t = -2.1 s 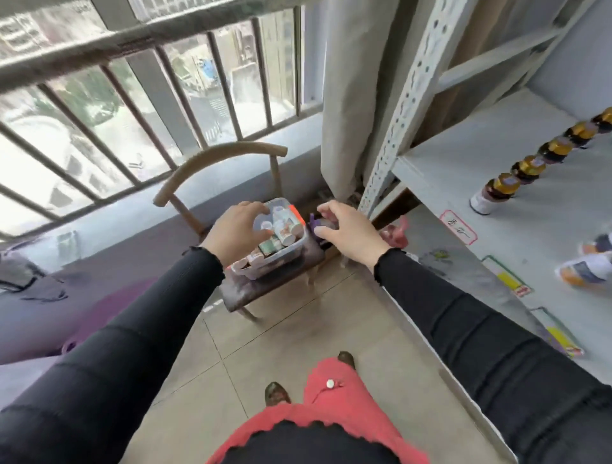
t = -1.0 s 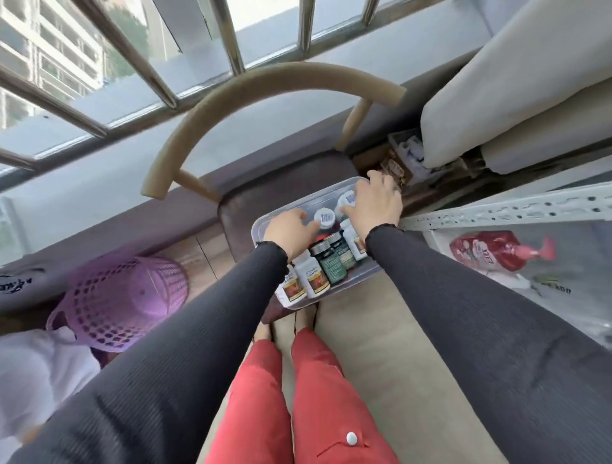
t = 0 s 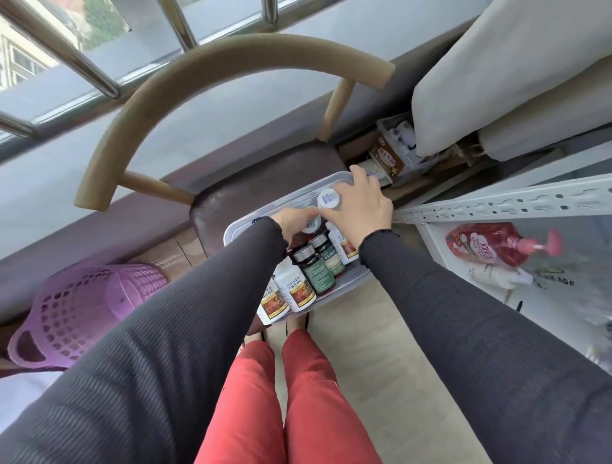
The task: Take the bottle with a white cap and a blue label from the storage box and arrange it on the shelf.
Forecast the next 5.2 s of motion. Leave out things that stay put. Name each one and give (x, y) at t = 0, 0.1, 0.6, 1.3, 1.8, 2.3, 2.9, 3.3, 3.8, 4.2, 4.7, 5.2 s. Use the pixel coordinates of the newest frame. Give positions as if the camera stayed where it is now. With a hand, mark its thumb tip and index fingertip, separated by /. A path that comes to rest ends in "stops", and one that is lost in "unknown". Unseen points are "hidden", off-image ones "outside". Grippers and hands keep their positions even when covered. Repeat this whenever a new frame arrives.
white bottle with blue label: (311, 223) (308, 223) (330, 226) hidden hidden outside outside outside stops
white bottle with blue label: (329, 200) (332, 200) (418, 223) hidden hidden outside outside outside outside outside stops
left hand: (318, 213)/(309, 225) (316, 214)/(314, 227) (322, 246)/(315, 249) unknown
right hand: (317, 208)/(335, 195) (323, 206)/(336, 190) (414, 210)/(436, 213) unknown

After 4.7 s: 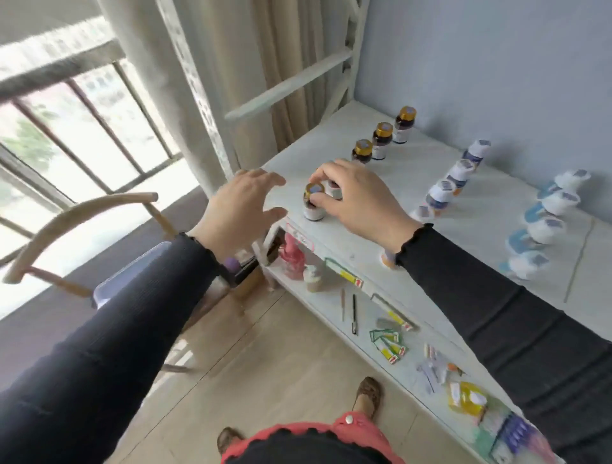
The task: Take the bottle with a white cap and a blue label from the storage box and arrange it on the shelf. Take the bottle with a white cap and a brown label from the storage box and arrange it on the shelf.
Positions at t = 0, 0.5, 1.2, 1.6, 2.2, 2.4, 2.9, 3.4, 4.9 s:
white bottle with brown label: hidden (52, 320) (107, 309) (102, 319) (98, 297) (144, 275) (387, 308) outside (608, 320)
white bottle with brown label: hidden (133, 305) (133, 305) (131, 305) (144, 291) (196, 288) (429, 375) outside outside
left hand: (284, 208)/(283, 179) (61, 278)/(61, 257) (107, 303)/(100, 296) (104, 313)/(101, 310) (99, 301)/(109, 290) (151, 281)/(157, 270) (406, 305)/(406, 299) outside (589, 292)/(594, 268)
right hand: (313, 195)/(317, 186) (136, 260)/(144, 243) (131, 305)/(143, 289) (128, 315)/(140, 299) (132, 306)/(151, 293) (180, 303)/(205, 293) (445, 348)/(438, 356) outside outside

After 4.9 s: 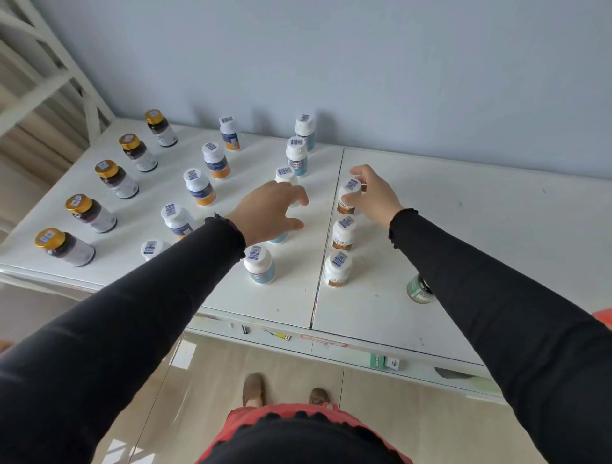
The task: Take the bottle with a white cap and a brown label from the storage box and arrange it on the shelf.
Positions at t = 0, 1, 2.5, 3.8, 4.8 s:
white bottle with brown label: hidden hidden outside (248, 236) (354, 165)
white bottle with brown label: hidden hidden outside (303, 297) (395, 161)
left hand: (303, 221)/(304, 199) outside outside (261, 225)/(265, 212) (358, 175)/(356, 159)
right hand: (345, 198)/(351, 177) outside outside/(4, 364) (316, 266)/(318, 266) (393, 158)/(401, 155)

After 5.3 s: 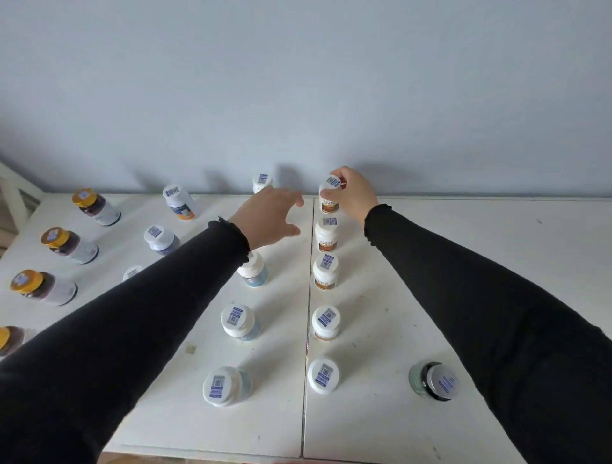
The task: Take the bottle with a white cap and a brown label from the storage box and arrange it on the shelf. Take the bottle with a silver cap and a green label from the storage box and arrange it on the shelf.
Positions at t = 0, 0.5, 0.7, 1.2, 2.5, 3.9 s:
left hand: (299, 227)/(300, 201) (274, 230)/(270, 203) (193, 261)/(184, 229) outside outside outside
right hand: (322, 192)/(329, 182) (306, 182)/(307, 169) (226, 228)/(224, 211) outside outside outside

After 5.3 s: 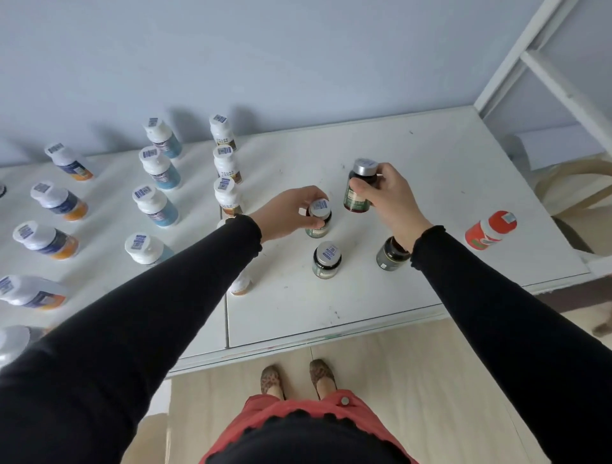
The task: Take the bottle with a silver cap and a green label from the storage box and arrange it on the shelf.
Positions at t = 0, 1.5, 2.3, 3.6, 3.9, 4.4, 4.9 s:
silver-capped bottle with green label: (361, 186) (308, 181) stops
silver-capped bottle with green label: hidden hidden outside outside outside outside (200, 321)
silver-capped bottle with green label: hidden hidden outside hidden outside outside (241, 397)
left hand: (321, 225)/(324, 205) outside outside outside outside outside (166, 356)/(200, 325)
right hand: (352, 182)/(361, 177) outside outside outside outside outside (245, 359)/(240, 333)

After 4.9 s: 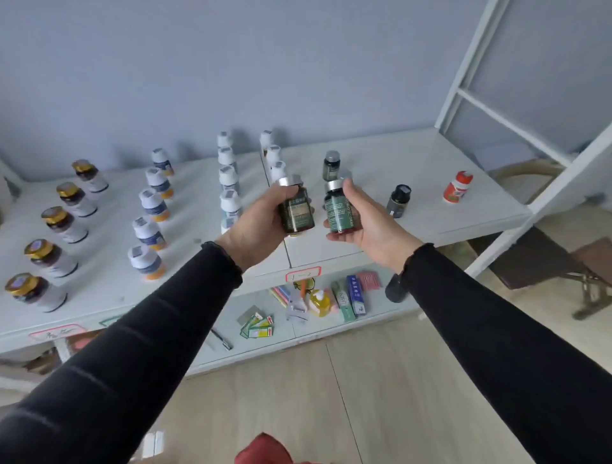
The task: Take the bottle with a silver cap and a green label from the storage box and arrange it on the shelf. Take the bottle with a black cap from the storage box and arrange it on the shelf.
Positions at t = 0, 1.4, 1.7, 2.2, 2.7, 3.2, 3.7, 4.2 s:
silver-capped bottle with green label: (295, 205) (325, 148) stops
silver-capped bottle with green label: (338, 208) (336, 121) (319, 129) hidden hidden hidden hidden hidden
left hand: (297, 192)/(305, 191) (329, 148)/(318, 137) (315, 153)/(309, 144) (289, 142)/(281, 129) (90, 315)/(58, 294) outside outside outside
right hand: (341, 183)/(327, 194) (330, 119)/(337, 117) (313, 131)/(319, 127) (298, 116)/(295, 111) (118, 270)/(105, 257) outside outside outside

